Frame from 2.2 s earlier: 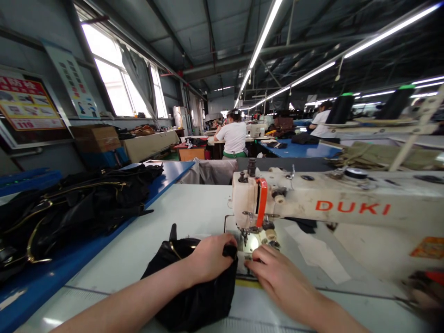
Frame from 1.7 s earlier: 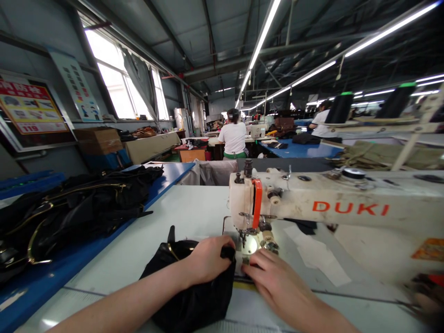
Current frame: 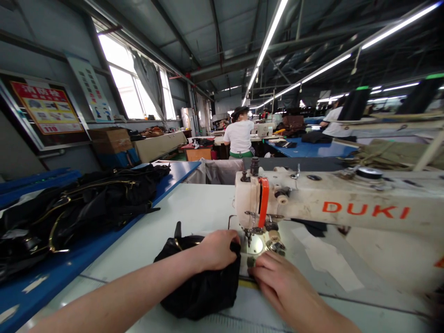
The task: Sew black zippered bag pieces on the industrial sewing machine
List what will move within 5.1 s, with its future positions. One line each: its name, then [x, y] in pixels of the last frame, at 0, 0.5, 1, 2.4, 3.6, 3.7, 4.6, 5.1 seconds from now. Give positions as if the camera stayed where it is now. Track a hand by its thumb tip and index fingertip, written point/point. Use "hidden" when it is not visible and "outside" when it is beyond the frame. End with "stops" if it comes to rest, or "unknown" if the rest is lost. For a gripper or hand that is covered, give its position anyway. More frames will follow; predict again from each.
black zippered bag piece: [198, 281] [198, 284] [192, 287] [193, 284] [204, 276] [205, 272] [205, 267] [205, 260]
white fabric strip: [244, 262] [244, 253] [242, 264] [243, 261] hidden hidden hidden hidden
left hand: [232, 255]/[239, 246] [232, 257]/[243, 247] [230, 273]/[241, 266] [230, 270]/[243, 264] [238, 263]/[250, 259] [238, 261]/[250, 258] [239, 257]/[250, 254] [240, 253]/[251, 251]
right hand: [259, 275]/[252, 282] [257, 271]/[246, 273] [254, 270]/[245, 273] [256, 278]/[244, 278] [258, 271]/[249, 270] [259, 270]/[250, 267] [261, 265]/[249, 262] [261, 262]/[250, 258]

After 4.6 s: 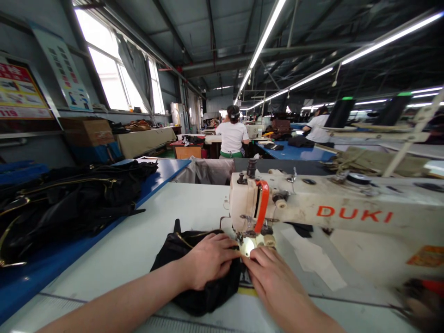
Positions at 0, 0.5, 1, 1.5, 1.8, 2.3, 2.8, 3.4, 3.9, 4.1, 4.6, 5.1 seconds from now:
black zippered bag piece: [196, 275] [196, 267] [197, 260] [191, 270] [167, 297] [96, 312] outside outside outside outside outside [131, 307]
white fabric strip: hidden hidden hidden hidden hidden hidden outside [135, 256] [141, 240] [147, 244] [152, 233] [156, 224]
left hand: [232, 262]/[243, 258] [233, 258]/[244, 255] [233, 253]/[241, 251] [227, 261]/[237, 260] [208, 282]/[218, 261] [148, 247]/[155, 240] [88, 263]/[97, 250] outside outside [91, 308]/[103, 318] [125, 275]/[145, 276] [154, 288]/[163, 277]
right hand: [254, 270]/[242, 266] [254, 266]/[243, 263] [257, 268]/[248, 269] [259, 264]/[252, 269] [255, 267]/[249, 271] [252, 285]/[243, 263] unknown

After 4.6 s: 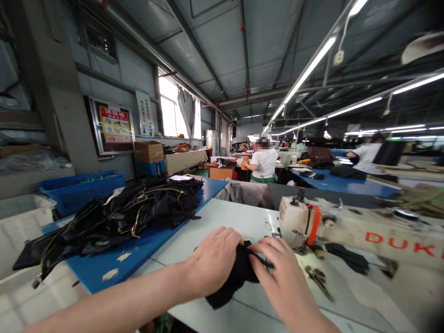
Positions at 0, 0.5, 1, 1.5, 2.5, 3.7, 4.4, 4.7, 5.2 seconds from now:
black zippered bag piece: [230, 273] [232, 267] [216, 233] [222, 242] [239, 246] [243, 248] [250, 250] stops
white fabric strip: [235, 228] [234, 224] [232, 220] [240, 240] [258, 244] [261, 239] [268, 237] stops
left hand: [235, 244]/[242, 250] [242, 262]/[245, 257] [238, 241]/[237, 246] [247, 260]/[251, 264] [276, 282]/[274, 285] [275, 269]/[284, 273] [284, 262]/[289, 266] [286, 267]/[293, 269] [287, 269]/[296, 269]
right hand: [255, 256]/[251, 258] [259, 252]/[259, 265] [251, 243]/[242, 243] [260, 260]/[253, 261] [281, 268]/[276, 276] [291, 300]/[274, 289] [302, 285]/[293, 287] stops

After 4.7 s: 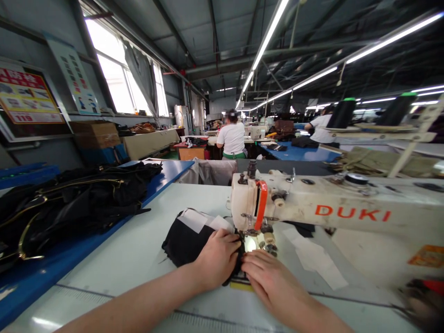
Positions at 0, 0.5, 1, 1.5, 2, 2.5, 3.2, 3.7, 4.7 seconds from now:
white fabric strip: [221, 224] [222, 224] [222, 227] [224, 230] [227, 223] [231, 227] [237, 247] stops
left hand: [237, 252]/[244, 253] [237, 254]/[247, 251] [235, 270]/[236, 266] [232, 279]/[231, 283] [225, 235]/[220, 231] [234, 234]/[235, 233] [238, 244]/[241, 245] [239, 258]/[241, 255] [241, 255]/[238, 256]
right hand: [250, 275]/[240, 279] [250, 275]/[240, 276] [252, 276]/[239, 277] [252, 276]/[240, 274] [250, 277]/[238, 272] [251, 278]/[238, 272] [253, 281]/[237, 273] stops

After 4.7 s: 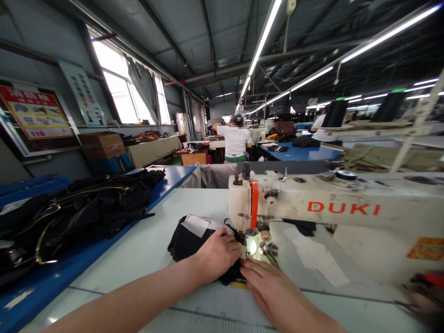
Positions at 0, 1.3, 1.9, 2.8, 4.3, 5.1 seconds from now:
black zippered bag piece: [201, 248] [200, 249] [200, 249] [200, 248] [204, 241] [188, 255]
white fabric strip: [240, 249] [240, 247] [234, 240] [221, 231] [213, 222] [201, 236]
left hand: [241, 255]/[239, 256] [242, 254]/[243, 255] [243, 256]/[242, 261] [239, 268]/[246, 267] [240, 249]/[248, 248] [227, 274]/[239, 264]
right hand: [253, 282]/[237, 272] [252, 279]/[237, 270] [258, 290]/[239, 279] [258, 265]/[245, 263] [257, 260]/[250, 264] [254, 264]/[242, 262]

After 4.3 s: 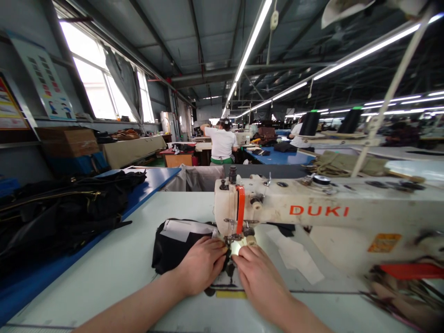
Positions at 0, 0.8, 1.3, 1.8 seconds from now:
black zippered bag piece: [187, 250] [169, 268] [169, 297] outside
white fabric strip: [198, 228] [185, 244] [191, 269] outside
left hand: [225, 256]/[233, 253] [212, 285]/[224, 272] [127, 272]/[125, 257] outside/[65, 321]
right hand: [242, 266]/[235, 270] [239, 270]/[227, 269] [226, 300]/[214, 301] [199, 307]/[196, 293]

